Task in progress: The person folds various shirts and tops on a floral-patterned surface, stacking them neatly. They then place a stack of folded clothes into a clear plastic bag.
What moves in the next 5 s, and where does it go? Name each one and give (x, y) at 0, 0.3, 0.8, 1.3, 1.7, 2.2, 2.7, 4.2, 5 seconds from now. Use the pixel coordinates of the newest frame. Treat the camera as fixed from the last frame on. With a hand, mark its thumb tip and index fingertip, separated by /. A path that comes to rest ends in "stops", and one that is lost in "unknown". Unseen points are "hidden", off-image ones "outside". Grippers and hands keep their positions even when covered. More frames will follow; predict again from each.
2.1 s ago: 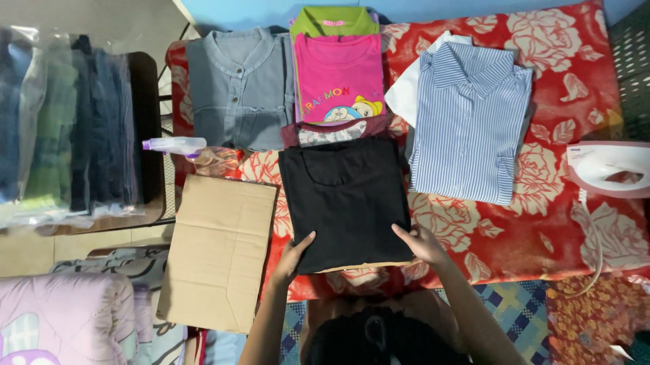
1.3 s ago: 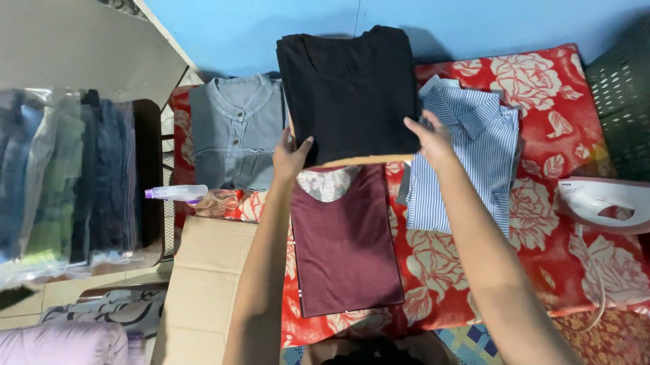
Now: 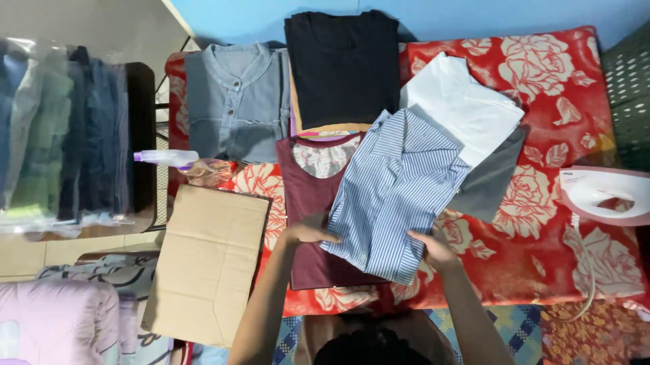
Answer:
black top folded with a tan garment: (343, 69) (343, 69) (343, 69) (343, 69) (343, 69) (343, 69) (343, 69) (339, 118) (336, 210)
blue striped collared shirt: (394, 198) (390, 240) (335, 175) (327, 201) (327, 204) (326, 209) (325, 204) (290, 174) (290, 174)
left hand: (339, 241)/(337, 224) (322, 275)/(335, 250) (299, 273)/(299, 246) (300, 262)/(294, 261) (298, 273)/(293, 266) (300, 271)/(289, 266) (309, 268)/(291, 265) (290, 168)/(296, 160) (296, 223)/(296, 226)
right hand: (406, 228)/(410, 221) (453, 243)/(441, 222) (400, 200)/(402, 178) (373, 237)/(387, 215) (385, 252)/(391, 237) (384, 260)/(395, 248) (378, 261)/(391, 261) (391, 181)/(401, 158) (377, 215)/(393, 212)

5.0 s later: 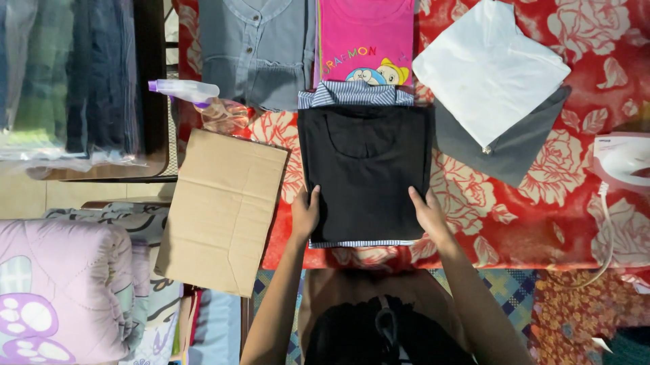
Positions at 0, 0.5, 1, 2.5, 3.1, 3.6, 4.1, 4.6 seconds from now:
black top folded with a tan garment: (364, 174) (360, 185) (361, 187) (356, 189) stops
white collared shirt: (491, 74) (491, 74) (491, 74) (491, 74) (492, 74) (458, 17) (366, 41) (366, 41)
dark gray top with metal buttons: (503, 150) (503, 150) (503, 150) (503, 150) (503, 150) (503, 150) (503, 150) (525, 128)
left hand: (318, 186)/(316, 189) (308, 204)/(303, 212) (317, 222)/(309, 232) (360, 228)/(353, 199) (364, 223)/(357, 196) (382, 197)/(375, 171) (429, 186)/(428, 175) (459, 158)/(430, 145)
right hand: (404, 184)/(418, 183) (412, 199)/(415, 205) (410, 215)/(419, 219) (437, 171)/(468, 154) (517, 103)/(525, 88) (524, 4)/outside (534, 157)/(577, 169) (533, 174)/(558, 184)

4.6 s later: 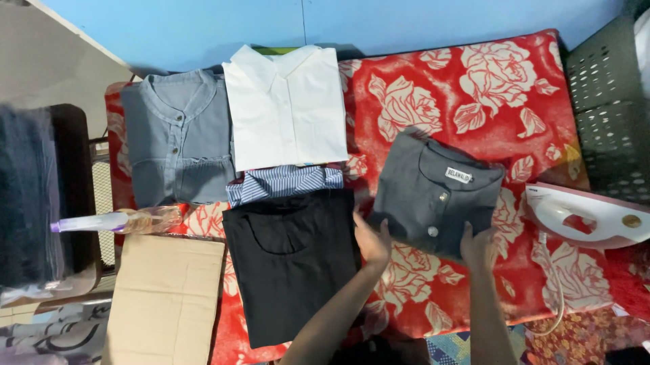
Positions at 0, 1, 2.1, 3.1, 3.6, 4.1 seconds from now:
black top folded with a tan garment: (292, 266) (292, 266) (292, 266) (292, 266) (292, 266) (248, 225)
dark gray top with metal buttons: (437, 195) (458, 179) (388, 271) (282, 303) (286, 299) (292, 308)
left hand: (388, 221)/(359, 211) (411, 168)/(399, 152) (335, 245)/(312, 222) (244, 285)/(237, 287) (252, 298)/(233, 293) (273, 290)/(255, 274)
right hand: (464, 225)/(489, 231) (490, 209)/(501, 208) (423, 231)/(436, 227) (332, 259)/(354, 241) (336, 263)/(358, 257) (324, 281)/(355, 261)

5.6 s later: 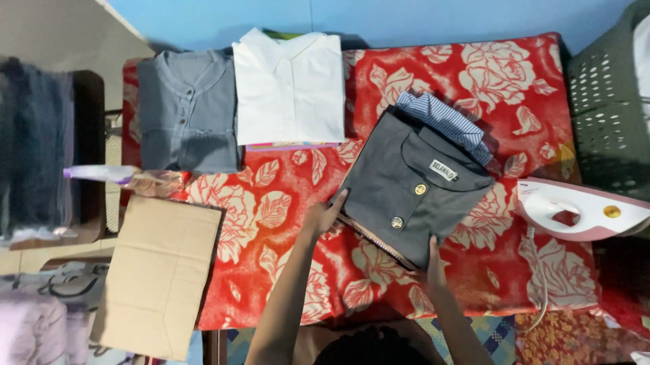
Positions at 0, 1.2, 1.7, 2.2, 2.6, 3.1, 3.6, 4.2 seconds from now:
black top folded with a tan garment: (391, 114) (351, 240) hidden hidden hidden hidden hidden hidden
cardboard folding board: (158, 276) (138, 282) (159, 277) stops
pack of plastic bags: hidden (175, 276) (294, 268) (348, 321) (322, 323) (306, 332) (296, 328) (292, 336)
left hand: (353, 198)/(342, 215) (183, 264)/(161, 250) (288, 238)/(283, 213) (333, 258)/(333, 250) (343, 261)/(336, 238) (336, 256)/(320, 235) (329, 248)/(314, 231) (337, 233)/(333, 223)
right hand: (432, 233)/(420, 244) (205, 260)/(217, 254) (359, 260)/(374, 229) (389, 248)/(380, 231) (373, 257)/(364, 252) (348, 256)/(347, 251) (337, 250)/(340, 242) (342, 248)/(341, 255)

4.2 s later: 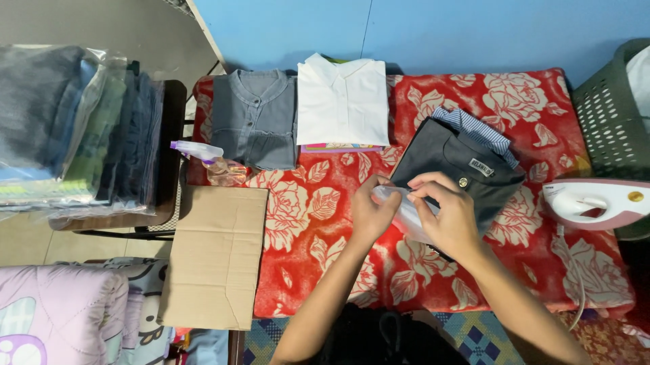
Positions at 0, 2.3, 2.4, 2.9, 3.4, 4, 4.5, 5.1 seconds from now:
pack of plastic bags: (408, 213) (232, 272) stops
clear plastic bag: hidden (440, 118) (407, 149) (420, 170) (363, 198) (389, 249) (359, 210) (333, 177)
left hand: (398, 194)/(393, 187) (195, 277)/(201, 287) (203, 271)/(188, 292) (338, 203)/(327, 198) (347, 158)/(328, 123) (331, 255)/(324, 238) (291, 180)/(302, 177) (347, 254)/(347, 243)
right hand: (409, 198)/(410, 201) (589, 85)/(590, 84) (542, 89)/(542, 91) (464, 110)/(460, 101) (404, 170)/(402, 170) (409, 216)/(402, 208) (423, 206)/(425, 193) (383, 185)/(387, 181)

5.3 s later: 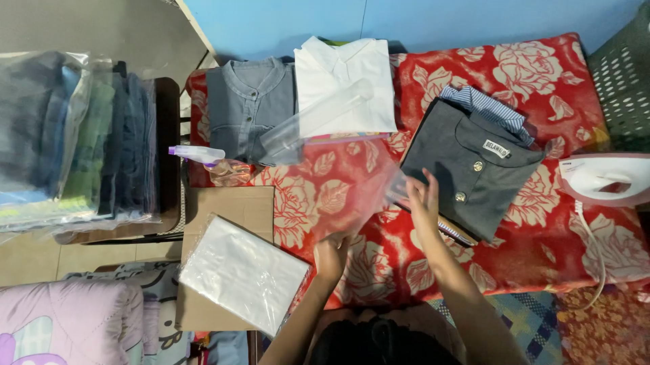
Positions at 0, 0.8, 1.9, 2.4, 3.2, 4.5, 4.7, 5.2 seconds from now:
clear plastic bag: (335, 167) (352, 181) (461, 219) (454, 199) (315, 169) (304, 174) (300, 175) (314, 219)
left hand: (349, 241)/(350, 237) (368, 236)/(368, 230) (515, 329)/(516, 327) (357, 159)/(366, 165) (374, 250)/(361, 211) (299, 206)/(279, 205) (302, 230)/(290, 222) (298, 270)/(298, 247)
right hand: (406, 186)/(424, 173) (407, 226)/(416, 216) (420, 118)/(408, 106) (374, 109)/(373, 87) (360, 212)/(378, 185) (342, 166)/(344, 149) (302, 139)/(300, 125) (255, 155)/(245, 136)

